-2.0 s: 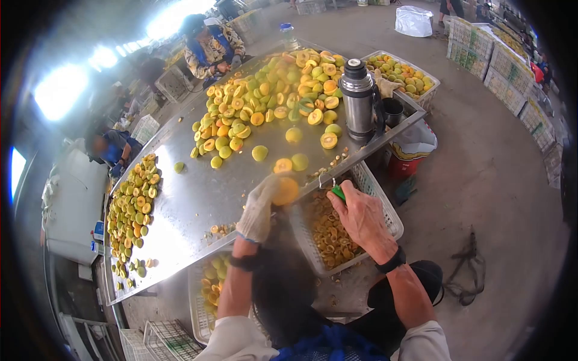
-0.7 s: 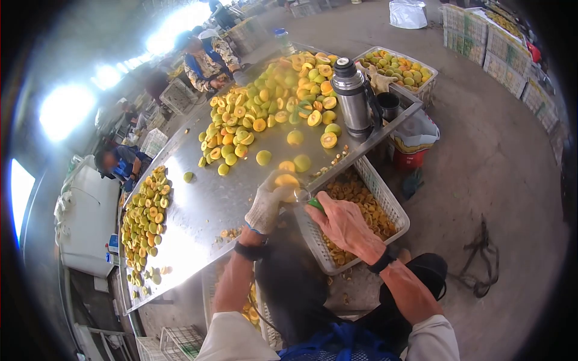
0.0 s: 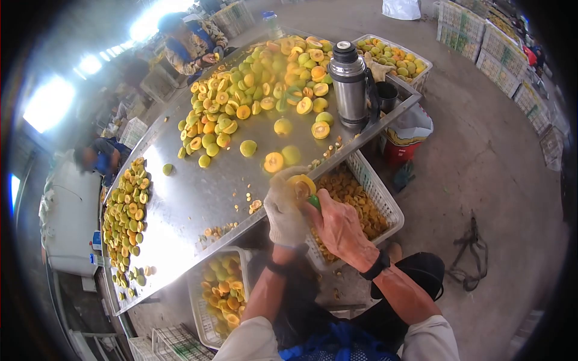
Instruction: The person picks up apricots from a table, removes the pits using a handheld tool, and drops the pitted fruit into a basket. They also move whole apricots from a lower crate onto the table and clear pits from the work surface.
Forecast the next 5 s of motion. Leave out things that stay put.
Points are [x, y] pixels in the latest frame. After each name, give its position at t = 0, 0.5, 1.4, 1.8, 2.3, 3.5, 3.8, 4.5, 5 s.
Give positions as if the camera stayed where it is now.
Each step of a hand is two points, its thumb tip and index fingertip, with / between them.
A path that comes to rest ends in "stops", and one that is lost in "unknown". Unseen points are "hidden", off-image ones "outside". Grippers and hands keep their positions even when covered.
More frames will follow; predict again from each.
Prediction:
green-handled pitting tool: [312, 199] [313, 214] [286, 234] [316, 220] [319, 215] [318, 201] [318, 211] [327, 230] [344, 229]
yellow-orange apricot half: [301, 188] [306, 202] [238, 207] hidden hidden hidden hidden hidden hidden
yellow-orange apricot half: [274, 162] [274, 162] [274, 162] [274, 162] [274, 162] [305, 186] [308, 194] [206, 255] hidden
left hand: [280, 179]/[298, 171] [279, 183]/[313, 189] [210, 196]/[237, 192] [207, 263]/[209, 264] [263, 166]/[259, 157] [274, 171]/[311, 169] [294, 179]/[313, 178] [188, 242]/[208, 238] [264, 178]/[262, 167]
right hand: [306, 207]/[319, 205] [315, 227]/[305, 211] [283, 246]/[294, 237] [313, 229]/[333, 227] [315, 221]/[334, 219] [310, 207]/[320, 209] [307, 217]/[316, 218] [325, 237]/[341, 234] [344, 234]/[354, 232]

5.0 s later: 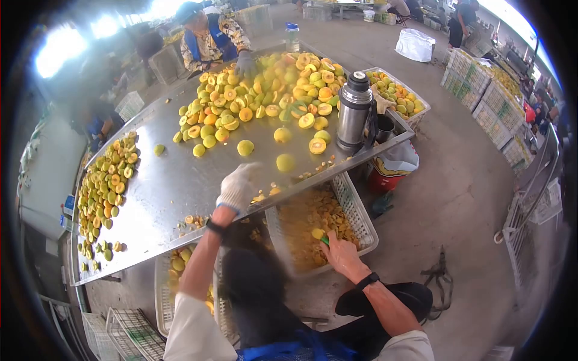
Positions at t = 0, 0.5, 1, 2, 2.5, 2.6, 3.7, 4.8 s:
green-handled pitting tool: [324, 239] [332, 228] [315, 207] [321, 211] [322, 219] [321, 222] [330, 217] [316, 212]
yellow-green apricot half: [285, 162] [281, 158] [299, 197] [315, 197] [318, 204] [318, 208] [198, 238] hidden
yellow-green apricot half: [245, 147] [245, 147] [245, 147] [245, 147] [245, 147] [245, 147] [245, 147] [263, 160]
left hand: [260, 177]/[260, 166] [285, 157]/[290, 152] [286, 186]/[308, 183] [293, 185]/[316, 185] [304, 188]/[322, 191] [311, 187]/[329, 196] [204, 231]/[203, 234] [258, 155]/[269, 148]
right hand: [323, 244]/[332, 244] [330, 233]/[336, 229] [309, 213]/[321, 214] [316, 224]/[312, 211] [313, 223]/[315, 223] [315, 225]/[316, 226] [329, 220]/[331, 245] [314, 220]/[324, 221]

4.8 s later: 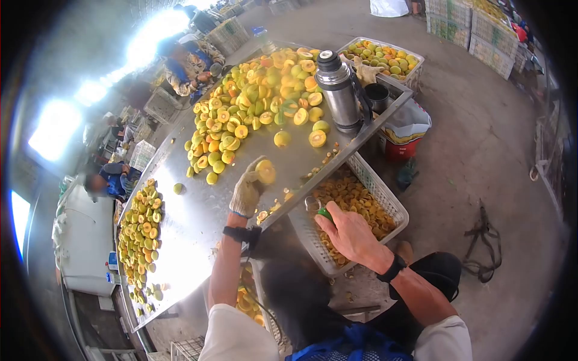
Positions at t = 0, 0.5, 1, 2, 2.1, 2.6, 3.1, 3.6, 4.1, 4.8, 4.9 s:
green-handled pitting tool: [322, 210] [323, 208] [327, 202] [330, 217] [326, 218] [342, 208] [337, 209] [351, 198] [323, 216] [311, 217] [311, 219]
yellow-green apricot half: [265, 171] [301, 204] [312, 191] [319, 200] [318, 199] [230, 262] hidden hidden hidden hidden hidden
yellow apricot half: [317, 138] [317, 138] [317, 138] [317, 138] [317, 138] [317, 138] [317, 138] [314, 138] [306, 202] [298, 205] [300, 208]
left hand: [255, 169]/[265, 158] [282, 197]/[305, 180] [289, 183]/[314, 175] [290, 179]/[324, 185] [291, 177]/[323, 183] [221, 250]/[233, 247] [272, 177]/[271, 175] [322, 143]/[314, 132] [301, 198]/[315, 182] [267, 194]/[302, 192] [271, 194]/[305, 193]
right hand: [321, 219]/[332, 217] [324, 218]/[334, 215] [321, 210]/[326, 208] [319, 223]/[332, 249] [320, 223]/[328, 244] [336, 214]/[355, 216] [335, 213]/[350, 213] [350, 206]/[364, 205] [320, 224]/[332, 219] [305, 223]/[315, 219] [305, 226]/[312, 219]

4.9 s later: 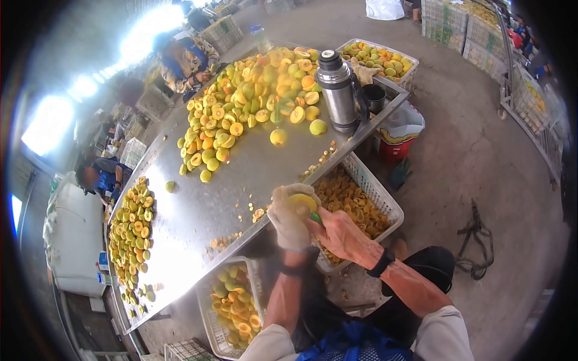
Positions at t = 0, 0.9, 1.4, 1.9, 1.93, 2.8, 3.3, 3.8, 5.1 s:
green-handled pitting tool: [313, 216] [323, 221] [311, 227] [338, 219] [340, 216] [339, 208] [340, 192] [331, 199] [338, 213]
yellow apricot half: [303, 204] [322, 209] [316, 217] [284, 214] [270, 222] hidden hidden hidden hidden
yellow apricot half: [278, 137] [278, 137] [278, 137] [278, 137] [278, 137] [279, 136] [287, 154] [313, 191] [329, 194]
left hand: [275, 190]/[307, 189] [304, 188]/[328, 198] [296, 194]/[322, 209] [257, 196]/[280, 195] [244, 205]/[268, 206] [283, 140]/[273, 129] [281, 151]/[292, 141] [293, 182]/[321, 175] [312, 180]/[337, 183]
right hand: [307, 222]/[314, 216] [318, 230]/[324, 224] [314, 231]/[336, 253] [334, 224]/[349, 224] [335, 222]/[350, 222] [336, 214]/[350, 212] [339, 200]/[350, 201] [330, 209]/[341, 209] [331, 215]/[336, 232]

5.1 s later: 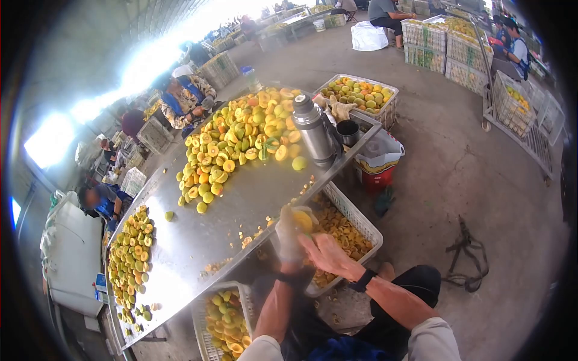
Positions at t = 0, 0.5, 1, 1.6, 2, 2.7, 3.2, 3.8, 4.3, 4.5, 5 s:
green-handled pitting tool: [308, 235] [309, 230] [302, 230] [304, 227] [296, 231] [297, 234] [300, 233] [319, 215] [313, 227] [324, 220] [311, 231]
yellow apricot half: [302, 220] [301, 219] [294, 217] [290, 218] [291, 222] [290, 222] [283, 220] [302, 220] [301, 216] [268, 220] hidden
left hand: [283, 208]/[307, 210] [284, 205]/[308, 209] [277, 205]/[302, 205] [269, 207]/[298, 202] [277, 205]/[303, 212] [278, 206]/[299, 210] [266, 206]/[292, 206] [292, 210]/[308, 208] [300, 208]/[309, 209] [269, 214]/[266, 211] [220, 313]/[218, 314]
right hand: [300, 236]/[308, 252] [304, 234]/[310, 238] [299, 239]/[307, 236] [301, 231]/[309, 235] [296, 232]/[312, 255] [296, 240]/[302, 244] [292, 241]/[302, 237] [303, 227]/[308, 212] [308, 232]/[308, 224] [310, 221]/[310, 213] [306, 239]/[312, 231]

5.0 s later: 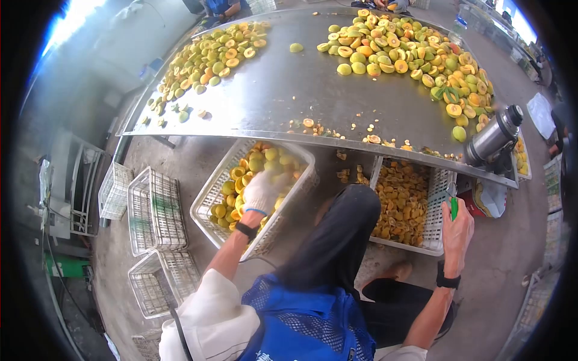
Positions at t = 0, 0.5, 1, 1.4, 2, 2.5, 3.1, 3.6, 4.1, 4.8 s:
green-handled pitting tool: [453, 204] [448, 201] [460, 197] [467, 203] [475, 191] [452, 183] [441, 176] [446, 175] [450, 181] [455, 189]
yellow-orange apricot half: [453, 110] [453, 110] [453, 110] [458, 116] [454, 147] [452, 165] [446, 157] [449, 156] [454, 173] [324, 135]
left hand: [284, 178]/[276, 175] [326, 136]/[326, 129] [452, 105]/[445, 102] [463, 123]/[457, 112] [465, 148]/[462, 144] [455, 143]/[462, 154] [443, 133]/[453, 149] [441, 130]/[456, 146] [463, 145]/[466, 169] [333, 115]/[334, 126]
right hand: [445, 205]/[452, 203] [443, 204]/[449, 208] [457, 202]/[463, 205] [464, 207]/[469, 210] [469, 196]/[469, 203] [447, 185]/[450, 192] [434, 177]/[438, 179] [440, 176]/[443, 183] [435, 188]/[426, 199] [453, 192]/[447, 203]

